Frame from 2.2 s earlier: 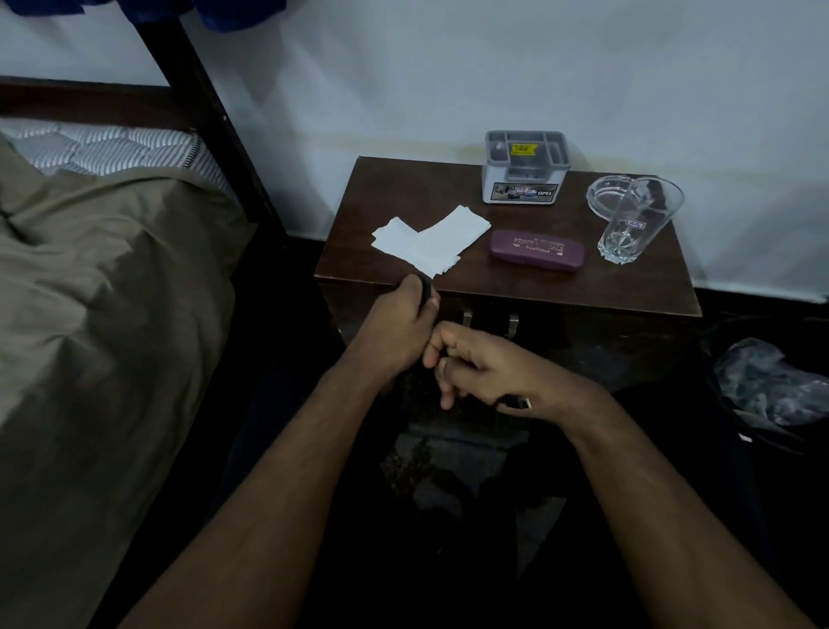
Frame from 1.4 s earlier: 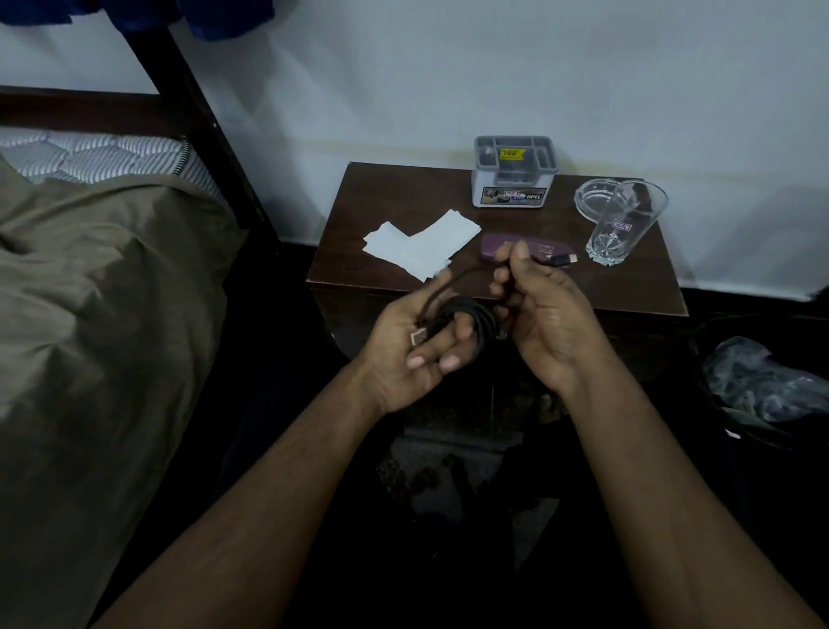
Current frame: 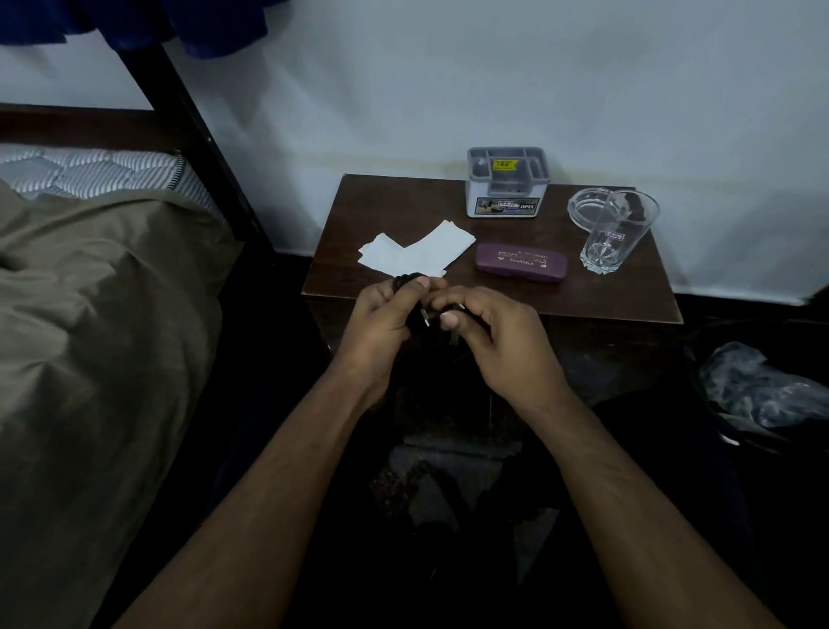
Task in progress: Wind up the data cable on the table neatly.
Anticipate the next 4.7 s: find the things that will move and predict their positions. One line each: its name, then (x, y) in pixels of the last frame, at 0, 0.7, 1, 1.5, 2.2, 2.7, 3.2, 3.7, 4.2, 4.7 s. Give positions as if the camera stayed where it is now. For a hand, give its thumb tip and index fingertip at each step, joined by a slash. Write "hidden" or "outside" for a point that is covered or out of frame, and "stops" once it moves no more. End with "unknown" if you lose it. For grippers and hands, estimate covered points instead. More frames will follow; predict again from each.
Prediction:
black USB data cable: (422, 309) (442, 299) (446, 298) (451, 302) (447, 300) (443, 279) (421, 228) (419, 209) (423, 191) (420, 191)
left hand: (424, 284)/(445, 290) (437, 306)/(452, 294) (442, 309)/(443, 329) (435, 317)/(443, 331) (438, 317)/(446, 298) (442, 300)/(452, 283) (434, 251)/(412, 210) (422, 207)/(406, 172) (424, 188)/(412, 167) (418, 199)/(415, 179)
right hand: (445, 313)/(436, 304) (469, 304)/(447, 289) (440, 322)/(446, 292) (451, 329)/(446, 300) (443, 318)/(444, 289) (450, 295)/(447, 279) (432, 241)/(431, 235) (438, 193)/(423, 205) (434, 178)/(421, 195) (424, 191)/(414, 181)

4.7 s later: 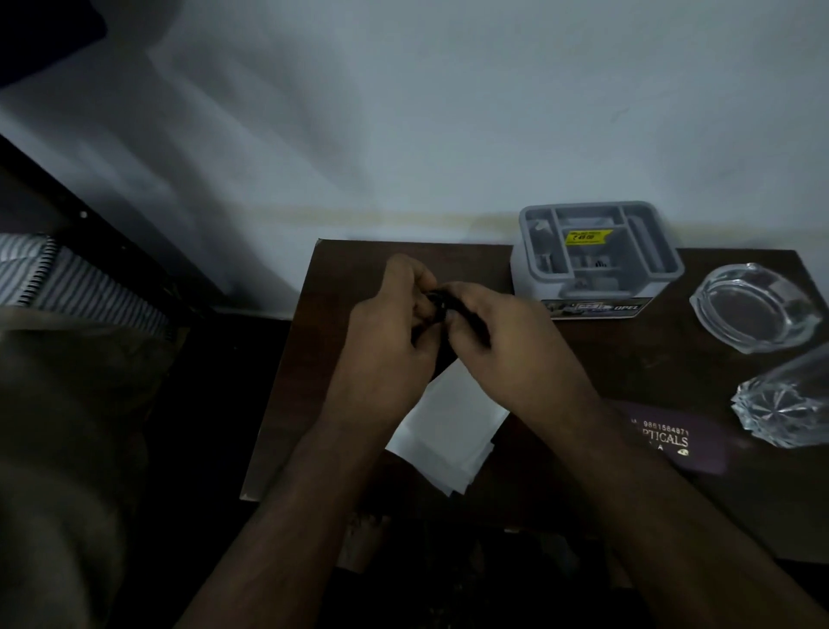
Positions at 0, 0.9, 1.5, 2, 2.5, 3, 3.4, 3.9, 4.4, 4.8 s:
black USB data cable: (443, 309) (429, 299) (434, 297) (431, 292) (426, 289) (430, 292) (433, 295) (414, 258) outside outside
left hand: (439, 322)/(434, 292) (421, 307)/(431, 282) (417, 308)/(440, 295) (425, 316)/(424, 263) (440, 316)/(406, 235) (439, 315)/(407, 254) (419, 301)/(409, 261) (386, 239)/(416, 242) outside outside
right hand: (450, 309)/(431, 285) (440, 290)/(432, 269) (459, 321)/(445, 256) (447, 307)/(449, 263) (461, 312)/(455, 256) (448, 302)/(445, 260) (453, 306)/(452, 280) (413, 239)/(406, 253) outside outside

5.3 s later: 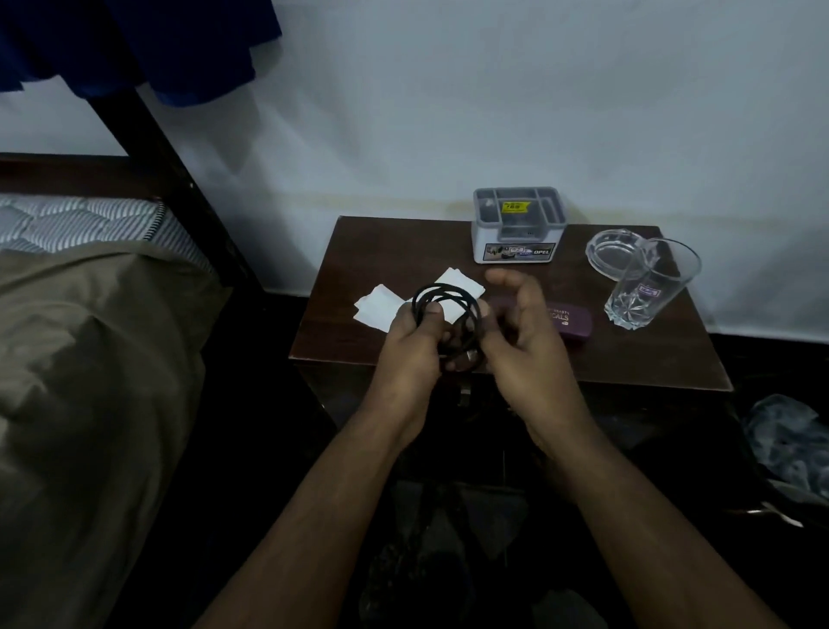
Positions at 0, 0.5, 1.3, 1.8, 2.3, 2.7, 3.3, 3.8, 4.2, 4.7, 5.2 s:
black USB data cable: (448, 320) (443, 318) (455, 304) (431, 325) (459, 356) (430, 327) (482, 321) (449, 300) (455, 242) (497, 425) (481, 473)
left hand: (436, 305)/(452, 308) (429, 327)/(442, 304) (419, 270)/(446, 294) (412, 295)/(414, 291) (473, 304)/(465, 341) (405, 260)/(399, 320) (429, 274)/(428, 344) (456, 312)/(436, 363) (364, 253)/(395, 289) (452, 430)/(439, 482) (466, 467)/(436, 492)
right hand: (476, 309)/(477, 284) (546, 264)/(523, 281) (455, 317)/(440, 336) (427, 353)/(432, 345) (457, 341)/(447, 353) (447, 339)/(458, 384) (456, 371)/(478, 366) (487, 315)/(466, 303) (553, 253)/(543, 293) (599, 361)/(564, 409) (482, 485)/(472, 483)

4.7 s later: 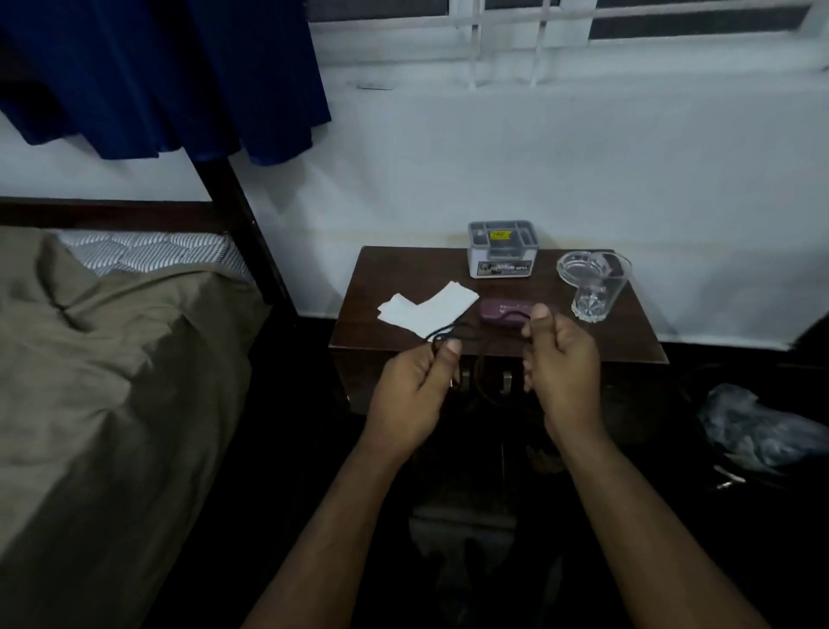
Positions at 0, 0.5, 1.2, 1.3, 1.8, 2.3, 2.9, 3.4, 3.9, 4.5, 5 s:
black USB data cable: (482, 345) (474, 383) (432, 398) (439, 384) (452, 374) (440, 354) (420, 409) (471, 387) (435, 370) (445, 380) (459, 378)
left hand: (455, 339)/(448, 382) (465, 375)/(446, 401) (353, 324)/(368, 353) (356, 324)/(370, 340) (437, 340)/(464, 355) (354, 325)/(375, 346) (385, 322)/(398, 341) (483, 400)/(491, 431) (416, 332)/(451, 338) (466, 364)/(479, 407) (478, 368)/(463, 422)
right hand: (541, 305)/(524, 340) (475, 389)/(469, 393) (477, 423)/(497, 460) (483, 409)/(499, 444) (452, 391)/(449, 359) (474, 358)/(463, 389) (444, 422)/(443, 448) (482, 378)/(492, 404) (449, 389)/(428, 388) (479, 383)/(484, 396) (474, 347)/(476, 387)

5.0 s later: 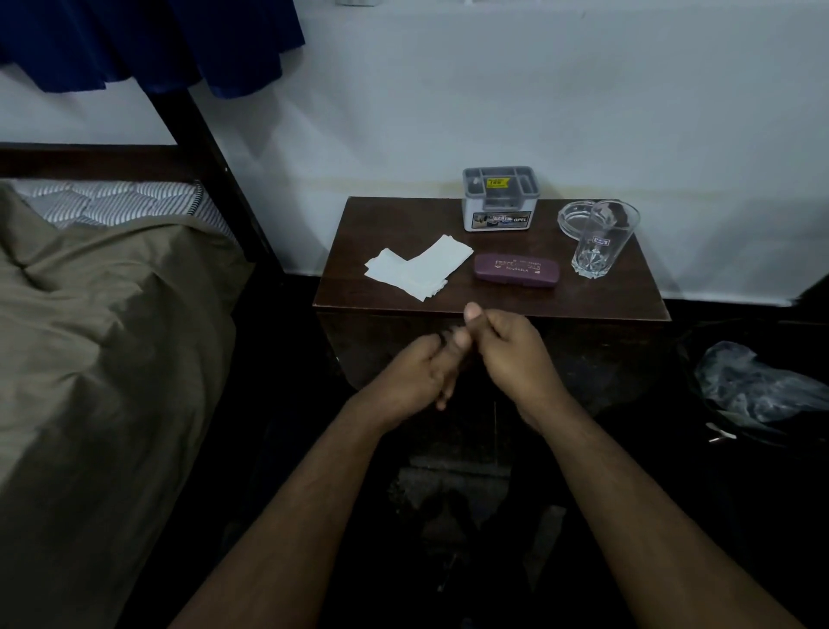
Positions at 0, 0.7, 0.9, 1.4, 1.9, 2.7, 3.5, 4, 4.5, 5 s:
black USB data cable: (448, 338) (416, 354) (425, 336) (421, 313) (410, 352) (429, 319) (434, 303) (445, 317) (440, 313) (438, 313)
left hand: (468, 327)/(452, 384) (412, 282)/(463, 307) (462, 325)/(477, 352) (448, 310)/(447, 313) (403, 284)/(434, 282) (462, 311)/(476, 343) (422, 282)/(434, 323) (422, 295)/(441, 309) (426, 289)/(429, 301) (429, 285)/(439, 301)
right hand: (465, 304)/(466, 348) (438, 377)/(448, 395) (467, 347)/(476, 345) (446, 339)/(445, 353) (417, 368)/(421, 401) (467, 301)/(482, 276) (447, 310)/(429, 295) (462, 315)/(450, 302) (450, 305)/(444, 293) (463, 302)/(458, 279)

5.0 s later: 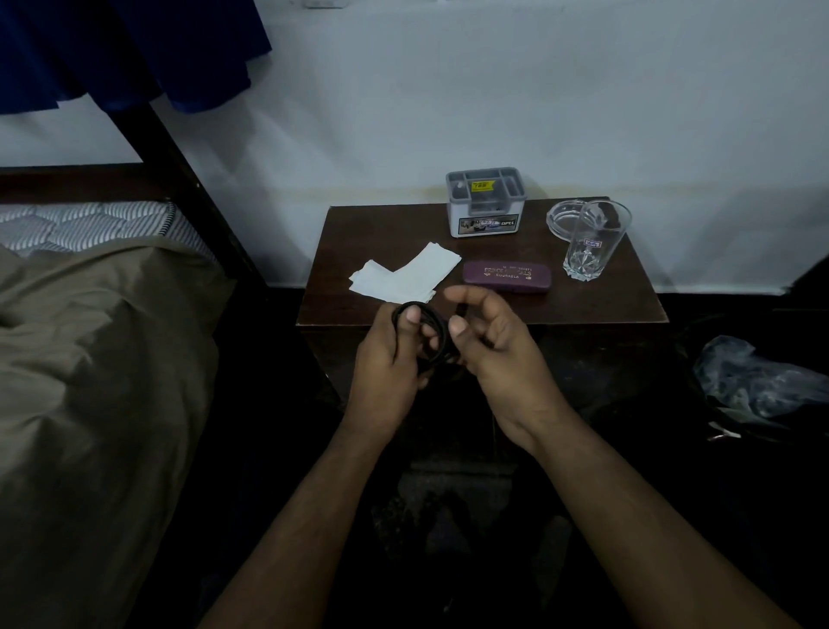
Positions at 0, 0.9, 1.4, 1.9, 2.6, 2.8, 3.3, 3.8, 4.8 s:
black USB data cable: (425, 335) (435, 347) (444, 339) (423, 336) (449, 345) (454, 350) (445, 358) (432, 346) (424, 353)
left hand: (413, 306)/(425, 321) (416, 320)/(430, 344) (427, 323)/(431, 343) (414, 322)/(423, 353) (444, 325)/(438, 336) (455, 337)/(451, 344) (441, 330)/(437, 345) (429, 323)/(422, 337) (419, 358)/(417, 371)
right hand: (451, 322)/(444, 296) (456, 347)/(449, 318) (438, 341)/(431, 308) (431, 333)/(431, 315) (477, 299)/(467, 299) (472, 304)/(463, 293) (448, 320)/(432, 323) (436, 340)/(429, 347) (438, 339)/(441, 356)

